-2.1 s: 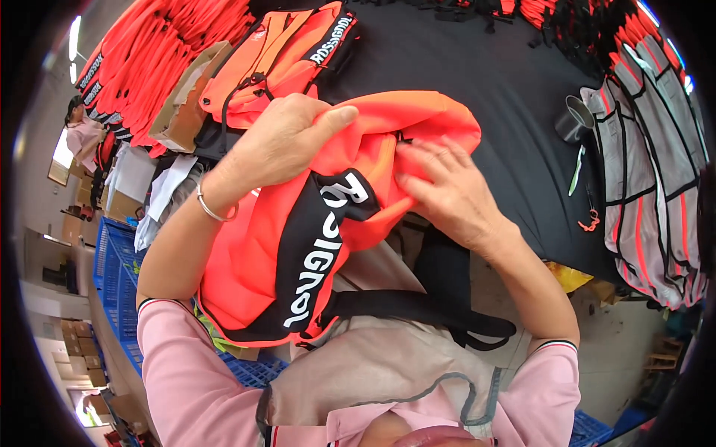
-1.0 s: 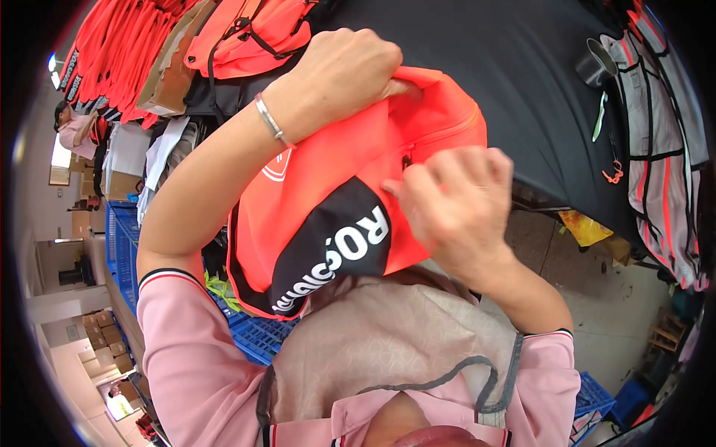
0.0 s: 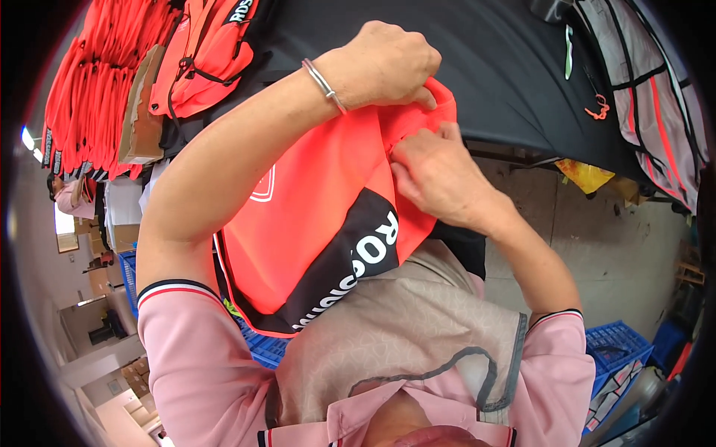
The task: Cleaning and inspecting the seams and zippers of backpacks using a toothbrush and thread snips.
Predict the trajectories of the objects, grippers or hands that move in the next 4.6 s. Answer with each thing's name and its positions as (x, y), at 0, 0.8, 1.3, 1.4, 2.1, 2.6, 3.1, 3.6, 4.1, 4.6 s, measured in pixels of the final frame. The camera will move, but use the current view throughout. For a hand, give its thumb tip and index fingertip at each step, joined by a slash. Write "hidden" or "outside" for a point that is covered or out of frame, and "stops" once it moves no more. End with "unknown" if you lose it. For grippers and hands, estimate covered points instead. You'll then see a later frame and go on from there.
orange and black Rossignol backpack: (330, 201) (318, 214) (315, 204) (316, 207) (318, 228) (314, 182) (356, 215) (276, 190) (332, 221) (277, 226)
left hand: (430, 106)/(408, 74) (389, 118)/(376, 85) (283, 136)/(290, 114) (285, 136)/(294, 110) (391, 223)/(402, 195) (280, 65)/(260, 73) (344, 240)/(285, 202) (106, 339)/(121, 285) (322, 101)/(331, 92) (194, 76)/(199, 37)
right hand: (402, 168)/(406, 165) (382, 186)/(372, 170) (426, 220)/(440, 199) (432, 225)/(444, 204) (444, 222)/(452, 196) (474, 192)/(487, 176) (399, 156)/(404, 125) (454, 97)/(444, 65) (387, 170)/(388, 146) (341, 108)/(376, 109)

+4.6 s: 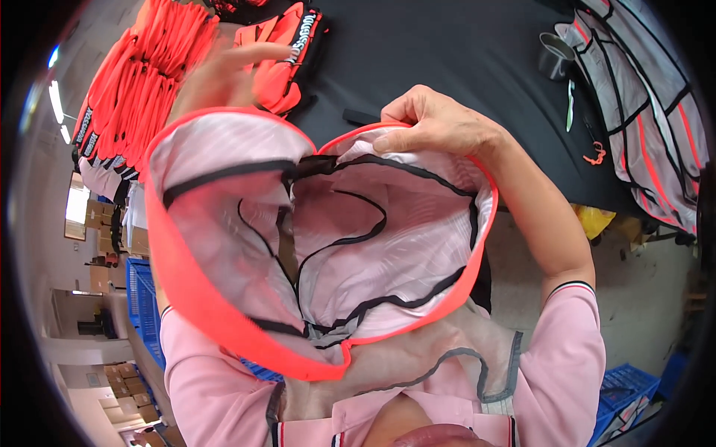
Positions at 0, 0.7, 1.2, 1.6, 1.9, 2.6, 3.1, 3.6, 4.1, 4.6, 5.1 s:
orange and black Rossignol backpack: (319, 240) (346, 257) (376, 227) (353, 226) (342, 223) (328, 183) (420, 128) (435, 132) (457, 121) (436, 144) (411, 157)
left hand: (265, 104)/(271, 72) (412, 210)/(407, 192) (372, 122)/(384, 110) (354, 140)/(366, 109) (348, 135)/(342, 109) (279, 66)/(272, 59) outside (448, 101)/(434, 108) (482, 72)/(511, 61) (463, 124)/(426, 131) (439, 121)/(414, 114)
right hand: (380, 150)/(406, 154) (440, 214)/(441, 191) (423, 131)/(426, 125) (418, 130)/(417, 123) (401, 124)/(406, 125) (411, 155)/(436, 92) (499, 63)/(484, 59) (521, 65)/(494, 70) (521, 85)/(491, 62) (480, 132)/(472, 145) (458, 94)/(438, 120)

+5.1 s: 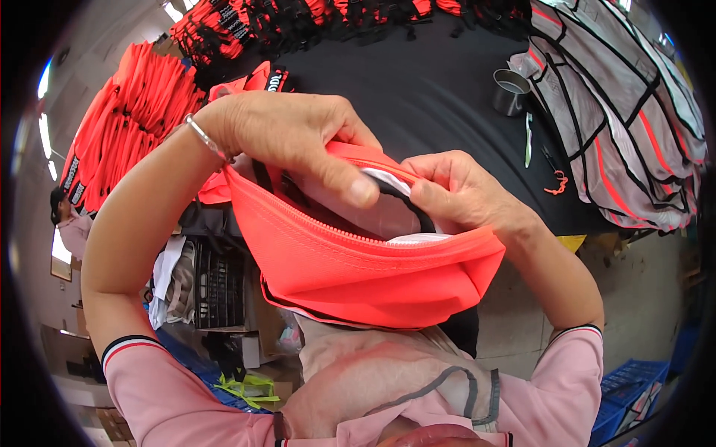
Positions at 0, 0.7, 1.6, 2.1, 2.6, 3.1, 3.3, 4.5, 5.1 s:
orange and black Rossignol backpack: (358, 246) (372, 213) (366, 234) (369, 220) (372, 218) (377, 220) (380, 214) (323, 207) (275, 237)
left hand: (374, 221)/(362, 201) (381, 125)/(429, 89) (382, 138)/(386, 137) (367, 196)/(369, 173) (386, 218)/(397, 160) (373, 282)/(404, 241) (388, 258)/(414, 217) (271, 122)/(271, 116) (252, 184)/(283, 185)
right hand: (397, 184)/(384, 204) (436, 172)/(455, 158) (399, 111)/(401, 116) (425, 106)/(426, 110) (432, 127)/(416, 164) (389, 152)/(412, 191) (390, 140)/(407, 178) (285, 125)/(278, 93) (253, 141)/(305, 169)

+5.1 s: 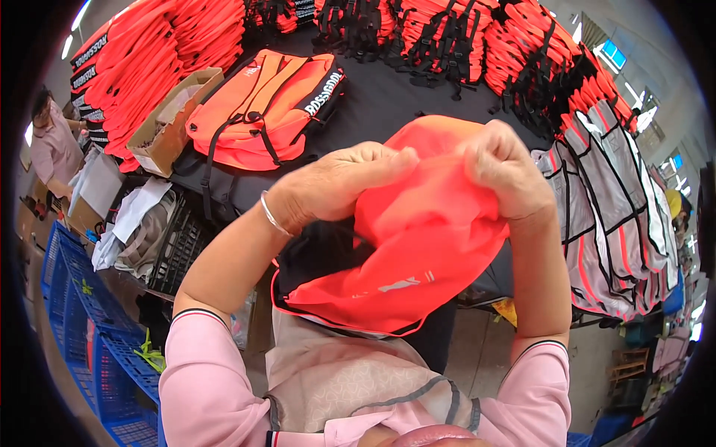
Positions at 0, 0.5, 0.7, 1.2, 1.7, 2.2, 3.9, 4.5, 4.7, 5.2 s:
orange and black Rossignol backpack: (408, 235) (413, 243) (409, 254) (407, 238) (405, 231) (404, 235) (392, 224) (400, 226) (433, 224) (451, 201)
left hand: (410, 181)/(426, 194) (413, 218)/(428, 196) (416, 224)/(424, 227) (396, 161)/(416, 162) (412, 176)/(404, 140) (410, 186)/(414, 167) (352, 220)/(362, 189) (427, 309)/(431, 281) (435, 299)/(426, 286) (444, 201)/(469, 192)
right hand: (455, 153)/(461, 193) (420, 122)/(462, 157) (401, 131)/(449, 150) (421, 180)/(439, 159) (436, 161)/(456, 156) (409, 166)/(428, 150) (422, 208)/(425, 189) (440, 312)/(442, 291) (450, 312)/(448, 290) (476, 221)/(485, 218)

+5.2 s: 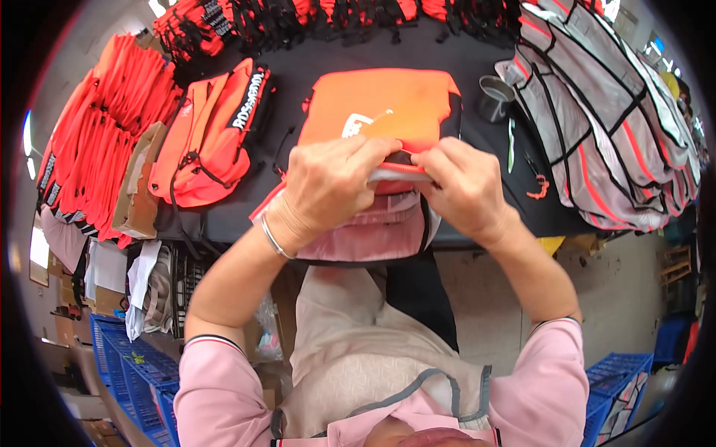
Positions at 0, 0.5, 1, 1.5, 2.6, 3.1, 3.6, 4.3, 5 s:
orange and black Rossignol backpack: (375, 162) (374, 142) (367, 146) (369, 149) (375, 182) (386, 204) (349, 173) (364, 175) (358, 163)
left hand: (368, 165)/(391, 144) (369, 172)/(372, 172) (332, 172)/(333, 171) (331, 182)/(327, 180) (320, 265)/(318, 258) (340, 297)/(340, 281) (329, 226)/(327, 217) (307, 146)/(294, 143) (263, 118)/(246, 85)
right hand: (421, 172)/(426, 167) (425, 129)/(427, 126) (410, 143)/(415, 128) (428, 155)/(442, 154) (507, 231)/(504, 193) (369, 284)/(363, 273) (382, 226)/(370, 223) (394, 109)/(393, 109) (468, 129)/(448, 96)

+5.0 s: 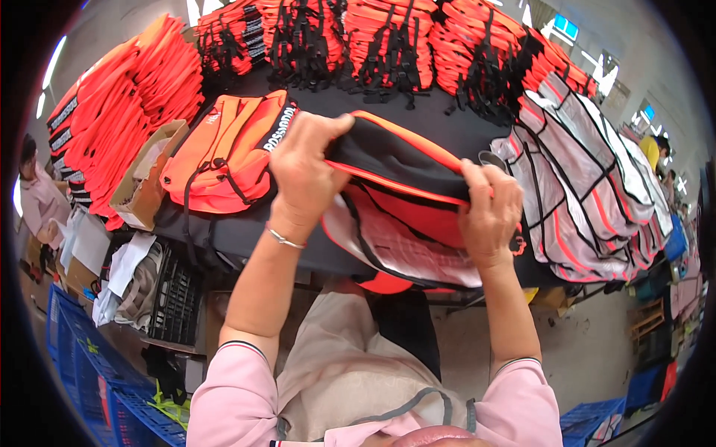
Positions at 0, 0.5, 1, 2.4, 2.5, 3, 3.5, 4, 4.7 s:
orange and black Rossignol backpack: (403, 201) (411, 189) (361, 244) (385, 256) (386, 258) (382, 260) (392, 270) (376, 259) (350, 241)
left hand: (338, 148)/(342, 118) outside (271, 117)/(274, 114) (402, 221)/(417, 206) (398, 264)/(410, 252) (406, 268)/(386, 275) (408, 269)/(407, 265) (335, 190)/(353, 154) (316, 140)/(314, 124)
right hand: (477, 191)/(470, 166) (580, 136)/(576, 116) (447, 144)/(442, 149) (446, 230)/(444, 209) (440, 262)/(435, 248) (422, 254)/(434, 282) (405, 218)/(420, 225) (448, 200)/(453, 209) (359, 154)/(360, 124)

